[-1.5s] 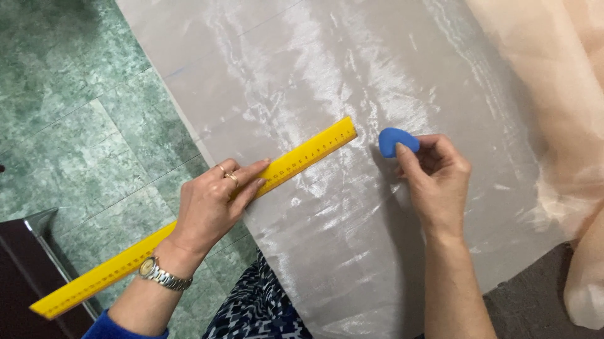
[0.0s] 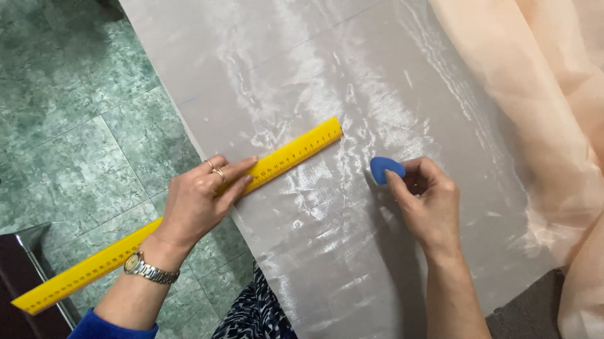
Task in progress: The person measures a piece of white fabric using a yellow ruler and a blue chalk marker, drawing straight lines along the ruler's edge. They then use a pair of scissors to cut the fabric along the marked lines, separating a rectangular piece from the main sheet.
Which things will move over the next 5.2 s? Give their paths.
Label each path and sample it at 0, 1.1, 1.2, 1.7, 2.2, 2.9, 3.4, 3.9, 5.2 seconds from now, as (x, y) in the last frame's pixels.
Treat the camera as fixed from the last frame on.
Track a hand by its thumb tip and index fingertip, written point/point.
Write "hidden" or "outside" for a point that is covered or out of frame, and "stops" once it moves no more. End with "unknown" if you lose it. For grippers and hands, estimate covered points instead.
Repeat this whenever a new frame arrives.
yellow ruler: (179, 216) (182, 213) (183, 213) (185, 212) (180, 221) (181, 223) (162, 198) (173, 197) (179, 200)
blue tailor's chalk: (386, 169) (382, 164) (382, 163) (380, 160) (372, 142) (355, 131) (375, 144) (372, 138) (359, 119)
left hand: (246, 177)/(255, 164) (249, 179)/(259, 166) (249, 178)/(259, 165) (251, 177)/(259, 165) (251, 176)/(260, 164) (252, 178)/(261, 167) (236, 158)/(245, 145) (243, 161)/(253, 148) (246, 159)/(257, 149)
right hand: (389, 173)/(394, 172) (383, 168)/(388, 166) (382, 167)/(388, 165) (379, 166)/(386, 164) (373, 148)/(381, 145) (357, 137)/(362, 133) (377, 148)/(382, 148) (369, 145)/(375, 143) (359, 124)/(366, 122)

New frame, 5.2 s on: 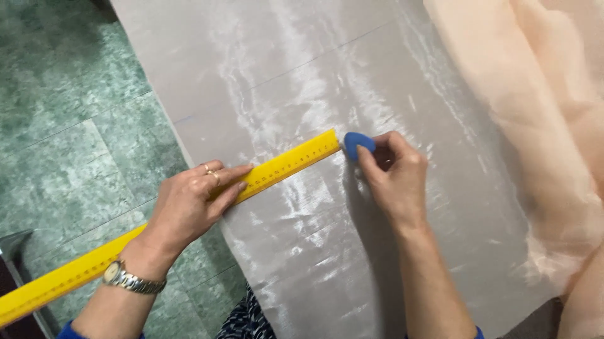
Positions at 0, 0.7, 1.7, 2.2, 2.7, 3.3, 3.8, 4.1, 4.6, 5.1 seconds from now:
yellow ruler: (168, 228) (157, 220) (152, 209) (155, 209) (150, 211) (140, 186) stops
blue tailor's chalk: (359, 145) (366, 159) (361, 141) (349, 124) (347, 137) (361, 129) (359, 125) (356, 124) (354, 123) (347, 111)
left hand: (241, 184)/(252, 173) (231, 174)/(240, 163) (231, 167)/(242, 156) (232, 168)/(242, 159) (227, 166)/(237, 155) (221, 144)/(231, 132) stops
right hand: (359, 150)/(366, 148) (368, 163)/(373, 159) (364, 146)/(370, 144) (348, 129)/(355, 127) (350, 140)/(355, 136) (363, 134)/(369, 133) (359, 131)/(364, 129) (354, 129)/(360, 128) (355, 128)/(361, 126) (346, 115)/(354, 112)

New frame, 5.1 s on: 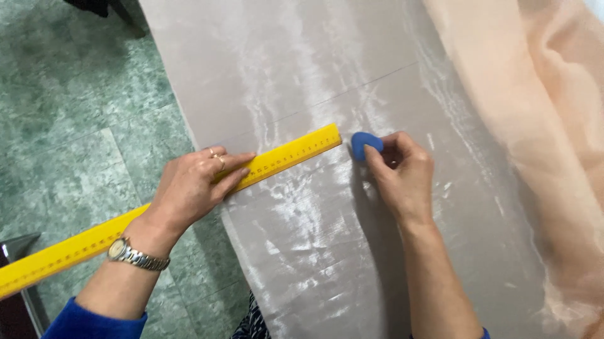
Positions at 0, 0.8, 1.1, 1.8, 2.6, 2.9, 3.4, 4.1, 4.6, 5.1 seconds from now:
yellow ruler: (163, 210) (158, 210) (157, 210) (145, 193) (151, 189) (152, 189) (152, 189) (149, 190) (133, 174) (138, 167)
blue tailor's chalk: (366, 145) (352, 128) (347, 127) (372, 138) (366, 133) (361, 127) (356, 122) (339, 110) (361, 123) (356, 122)
left hand: (244, 169)/(253, 160) (243, 170)/(252, 162) (243, 169)/(251, 162) (235, 150)/(242, 141) (235, 149)/(244, 139) (235, 148)/(242, 139) (235, 148)/(243, 139) (232, 150)/(241, 142) (217, 126)/(225, 114) (224, 128)/(233, 119)
right hand: (365, 149)/(373, 146) (354, 131)/(360, 129) (349, 132)/(353, 129) (375, 141)/(381, 140) (368, 136)/(373, 134) (364, 130)/(369, 129) (358, 125)/(364, 124) (342, 116)/(346, 113) (365, 127)/(371, 124) (358, 125)/(365, 124)

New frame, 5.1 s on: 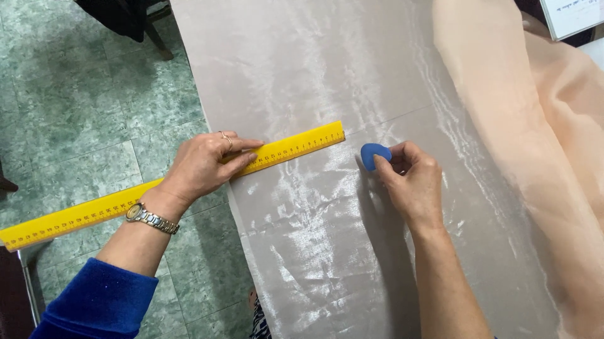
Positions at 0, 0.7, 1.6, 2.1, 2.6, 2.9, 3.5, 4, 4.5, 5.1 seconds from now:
yellow ruler: (173, 186) (173, 190) (173, 190) (173, 189) (176, 187) (176, 196) (360, 286) outside outside outside
blue tailor's chalk: (375, 155) (371, 148) (361, 135) (360, 134) (354, 131) (361, 155) outside outside outside outside
left hand: (252, 155)/(261, 147) (252, 155)/(261, 147) (253, 157)/(260, 148) (254, 155)/(261, 148) (251, 158)/(259, 151) (249, 159)/(257, 150) (306, 209)/(285, 198) outside (371, 286)/(382, 248) (360, 249)/(363, 208)
right hand: (377, 159)/(383, 158) (374, 151)/(379, 150) (362, 138)/(367, 135) (362, 137)/(366, 135) (356, 135)/(362, 132) (365, 159)/(370, 158) outside outside outside outside

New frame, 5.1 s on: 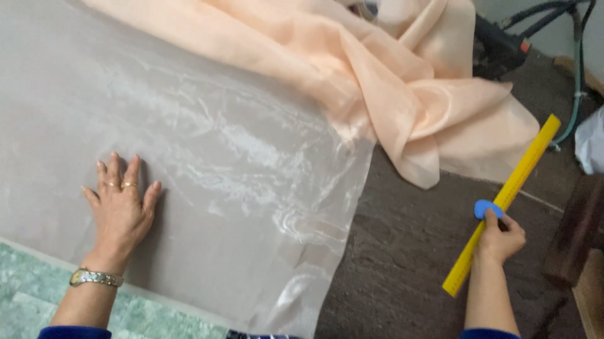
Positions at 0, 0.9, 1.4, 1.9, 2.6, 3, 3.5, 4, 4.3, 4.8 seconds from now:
large green-handled scissors: hidden hidden outside outside (504, 284) (490, 243) (423, 280) (441, 299) (426, 291) (414, 294)
sheer white fabric: (151, 155) (159, 133) (207, 195) stops
left hand: (156, 186)/(135, 159) (184, 124)/(168, 99) (178, 168)/(165, 137) (183, 219)/(171, 193) (202, 226)/(185, 202) (210, 230)/(199, 206) (285, 297)/(292, 276) (301, 313)/(314, 295) (296, 309)/(314, 296) (298, 309)/(314, 296)
right hand: (490, 209)/(498, 214) (362, 151)/(371, 155) (439, 214)/(440, 212) outside (475, 280)/(482, 283) (464, 207)/(456, 218) (415, 282)/(421, 259) (447, 291)/(434, 313) (433, 289)/(422, 305) (421, 303)/(405, 285)

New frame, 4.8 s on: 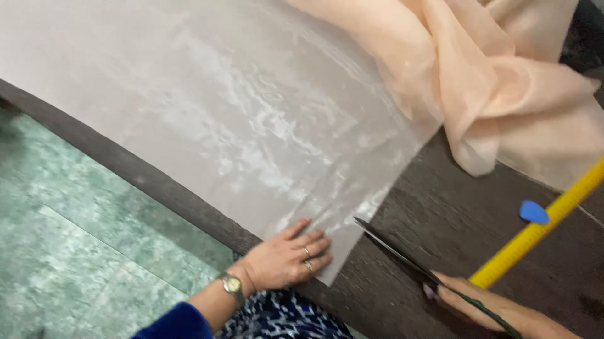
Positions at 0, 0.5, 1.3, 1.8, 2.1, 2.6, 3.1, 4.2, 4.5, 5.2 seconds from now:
large green-handled scissors: (438, 282) (428, 282) (426, 281) (425, 280) (425, 280) (424, 280) (403, 268) (404, 270) (401, 270) (388, 261)
right hand: (442, 293)/(425, 274) (428, 293)/(425, 301) (424, 295)/(425, 292) (424, 295)/(427, 292) (423, 294)/(427, 292) (426, 292)/(416, 271) (401, 281)/(401, 274) (402, 285)/(411, 289) (399, 282)/(407, 294) (385, 274)/(398, 284)

